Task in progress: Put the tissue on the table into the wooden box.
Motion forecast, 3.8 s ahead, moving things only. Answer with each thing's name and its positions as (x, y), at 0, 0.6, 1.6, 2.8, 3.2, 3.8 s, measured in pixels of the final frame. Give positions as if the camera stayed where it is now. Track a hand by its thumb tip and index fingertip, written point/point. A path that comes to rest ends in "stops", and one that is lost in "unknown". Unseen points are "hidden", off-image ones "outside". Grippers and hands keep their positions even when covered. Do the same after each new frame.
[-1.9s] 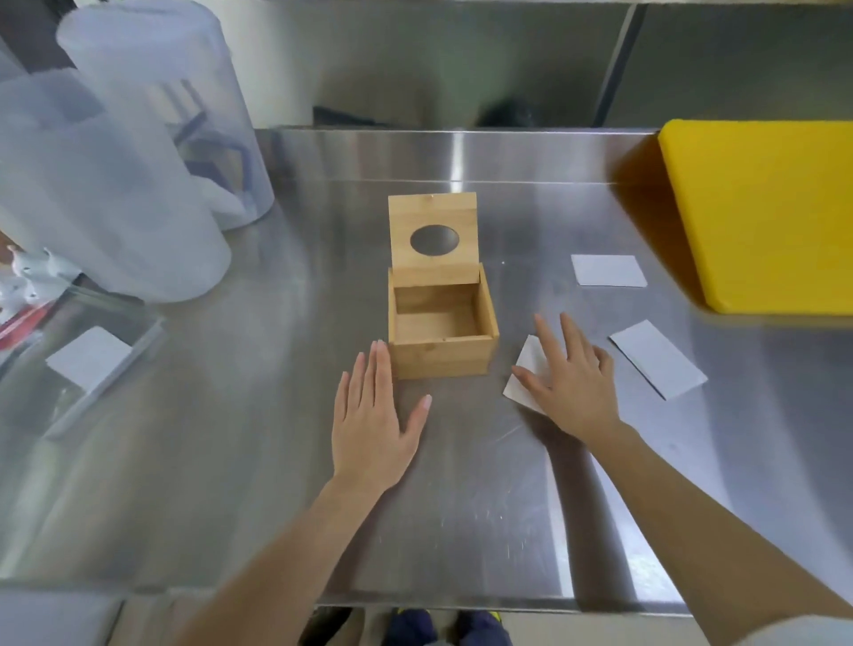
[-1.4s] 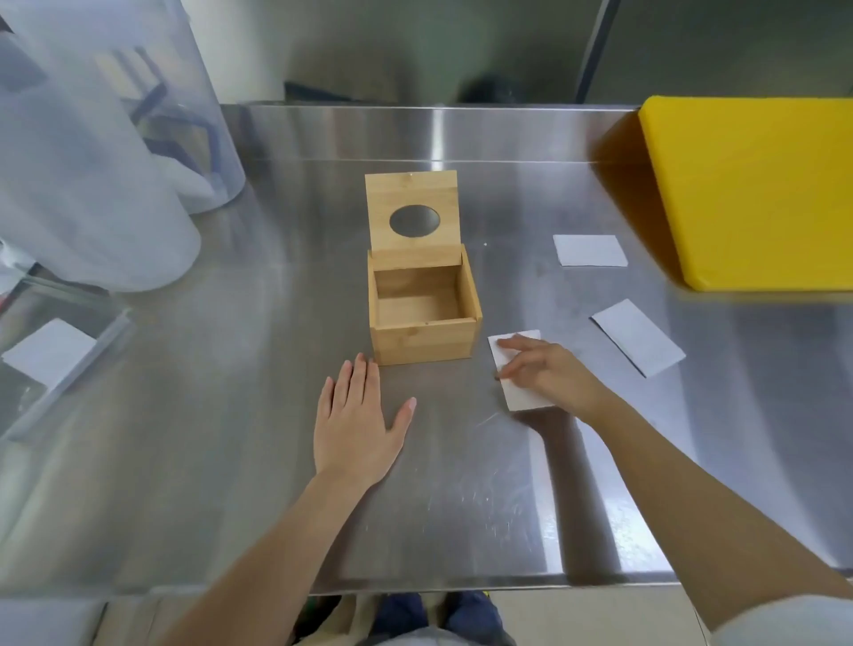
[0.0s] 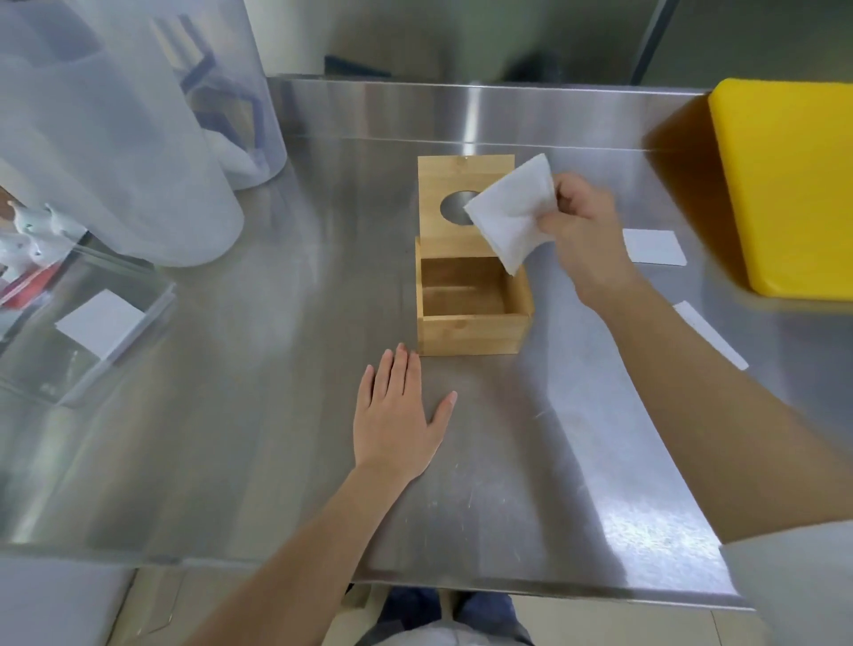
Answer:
white folded tissue: (512, 213) (439, 302) (458, 303) (458, 303) (458, 303) hidden
white folded tissue: (710, 336) (710, 336) hidden (646, 337) (541, 270) (443, 304)
left hand: (449, 385)/(409, 340) (447, 385)/(410, 349) (444, 385)/(408, 354) (443, 383)/(411, 345) (443, 386)/(410, 357) (439, 389)/(410, 368)
right hand: (542, 222)/(524, 222) (460, 299)/(461, 317) (568, 238)/(552, 228) (659, 340)/(659, 325) (552, 256)/(539, 259) (469, 289)/(461, 302)

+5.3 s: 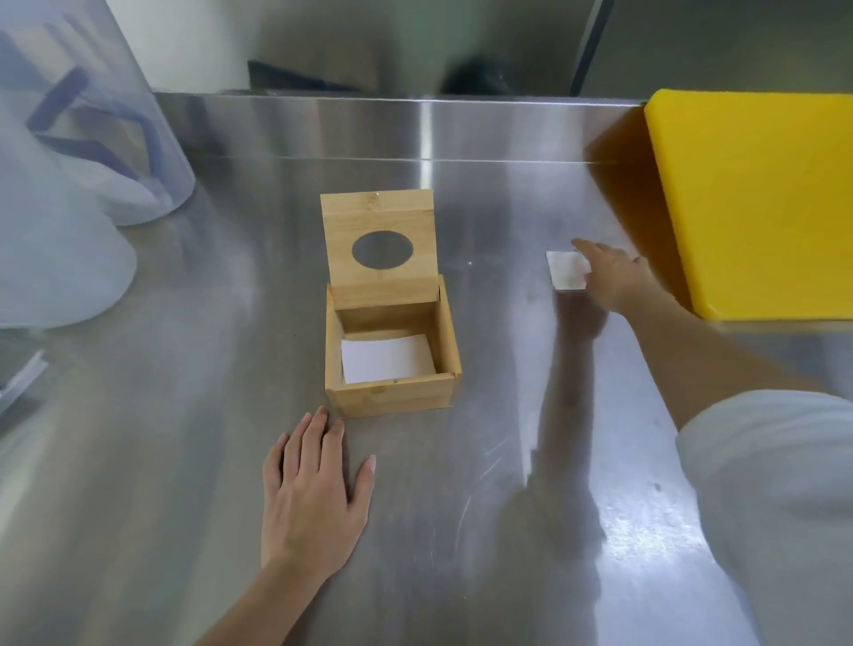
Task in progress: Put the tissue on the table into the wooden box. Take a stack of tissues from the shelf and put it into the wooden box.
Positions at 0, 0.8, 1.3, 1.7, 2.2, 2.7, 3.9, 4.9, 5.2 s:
white folded tissue: (570, 270) (563, 278) (396, 321) (375, 359) (365, 360) (389, 357) stops
left hand: (364, 459)/(333, 437) (366, 460)/(336, 439) (365, 451)/(337, 439) (364, 460)/(338, 440) (367, 459)/(341, 437) (323, 348)/(315, 319) outside outside outside
right hand: (591, 277)/(578, 239) (575, 267)/(564, 257) (408, 305)/(401, 313) (388, 341)/(383, 350) (371, 354)/(371, 341) (350, 312)/(338, 280) outside outside outside

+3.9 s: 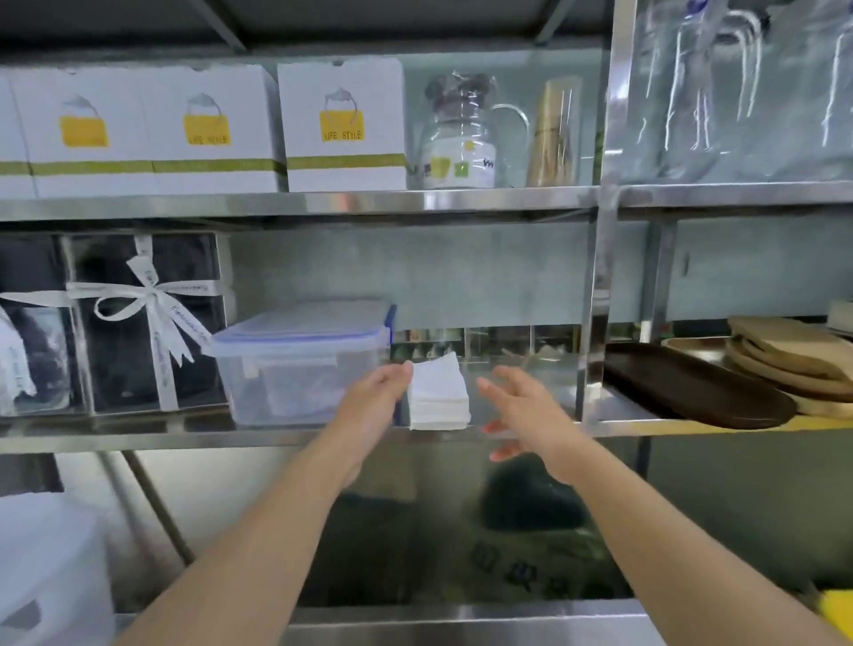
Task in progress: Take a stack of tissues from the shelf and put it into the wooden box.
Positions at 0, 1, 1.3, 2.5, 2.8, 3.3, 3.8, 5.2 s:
stack of white tissues: (439, 394) (436, 471) (459, 518) hidden hidden hidden hidden hidden
left hand: (413, 362)/(417, 369) (378, 444)/(439, 459) (415, 470)/(451, 521) unknown
right hand: (474, 380)/(488, 363) (466, 458)/(457, 449) (486, 483)/(485, 480) unknown

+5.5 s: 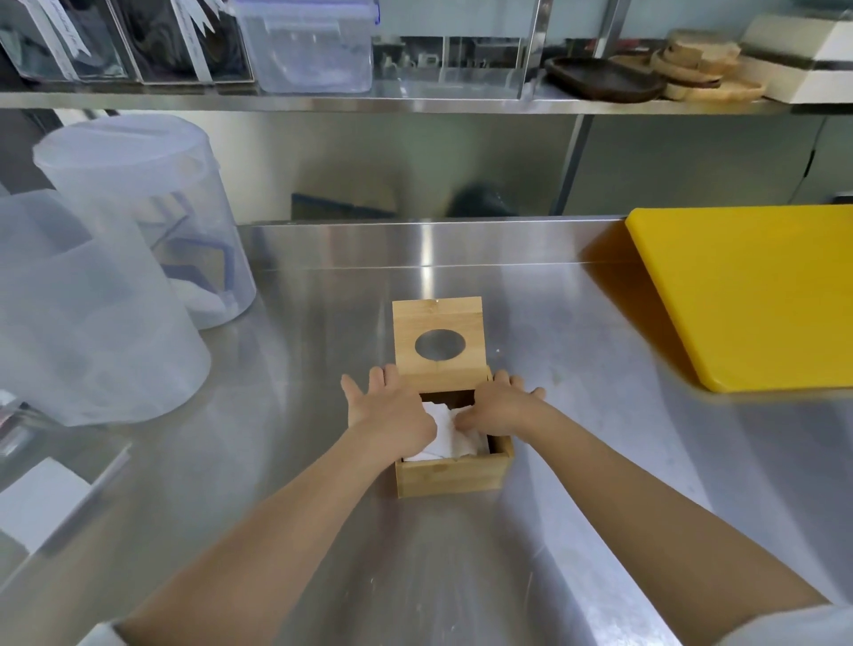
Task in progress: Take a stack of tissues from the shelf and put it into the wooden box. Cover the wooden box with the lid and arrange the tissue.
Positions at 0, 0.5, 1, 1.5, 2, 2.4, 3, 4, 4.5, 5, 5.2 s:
stack of white tissues: (446, 434) (445, 429) (450, 430) (451, 433) (457, 434) (459, 437) (453, 437) (461, 423) stops
left hand: (403, 417)/(403, 421) (422, 402)/(419, 396) (442, 425)/(436, 420) (434, 419)/(438, 421) (434, 429)/(433, 425) (440, 422)/(440, 420) (421, 430)/(427, 429) (417, 346)/(416, 333) (422, 378)/(430, 349) (422, 346)/(432, 356) (432, 405)/(442, 394)
right hand: (464, 416)/(477, 417) (475, 418)/(476, 419) (490, 440)/(494, 449) (473, 443)/(490, 454) (487, 437)/(483, 439) (475, 421)/(470, 418) (478, 427)/(480, 432) (508, 365)/(510, 348) (495, 377)/(498, 354) (518, 358)/(491, 365) (508, 410)/(482, 384)

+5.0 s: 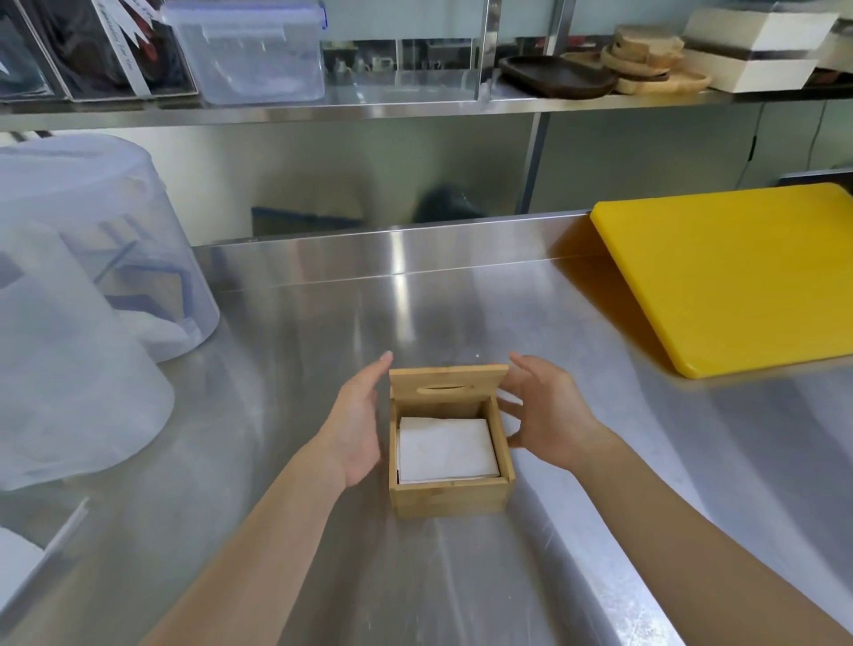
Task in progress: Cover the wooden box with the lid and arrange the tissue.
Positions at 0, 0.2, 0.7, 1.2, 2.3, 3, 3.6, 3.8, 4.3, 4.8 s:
stack of white tissues: (446, 449) (446, 449) (446, 449) hidden hidden hidden (411, 433) (415, 434) (418, 433) (426, 423)
left hand: (399, 363)/(411, 371) (415, 424)/(425, 409) (480, 447)/(429, 362) (479, 467)/(430, 377) (475, 478)/(432, 380) (474, 478)/(430, 377) (445, 436)/(439, 427) (434, 429)/(428, 429) (445, 436)/(425, 432) (426, 406)/(421, 411)
right hand: (499, 367)/(472, 375) (494, 421)/(464, 395) (481, 443)/(490, 379) (458, 428)/(433, 438) (440, 417)/(439, 416) (441, 414)/(436, 412) (447, 416)/(452, 420) (444, 420)/(444, 426) (436, 417)/(421, 424) (466, 410)/(463, 411)

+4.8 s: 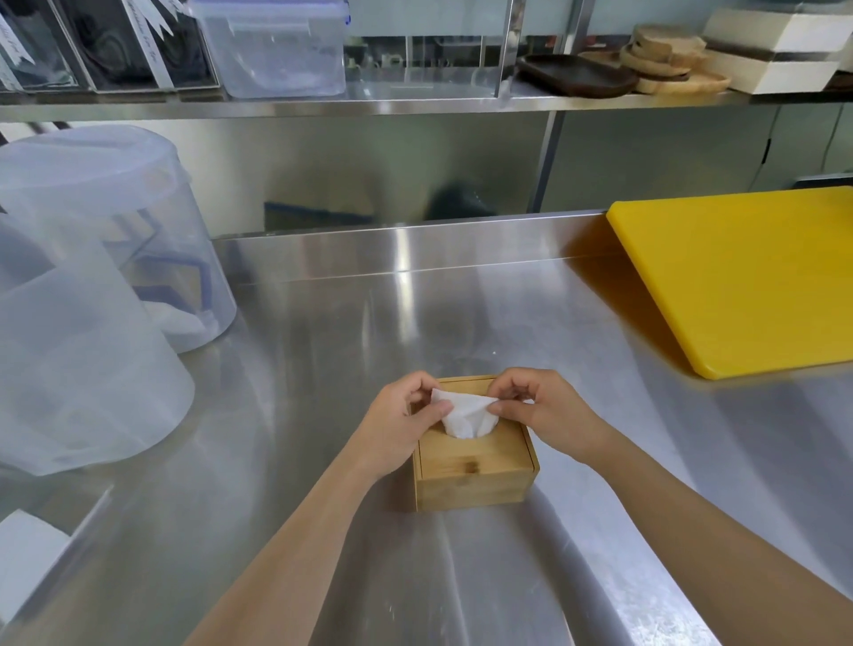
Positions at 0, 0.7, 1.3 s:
left hand: (451, 400)/(446, 406) (444, 393)/(448, 412) (428, 387)/(436, 398)

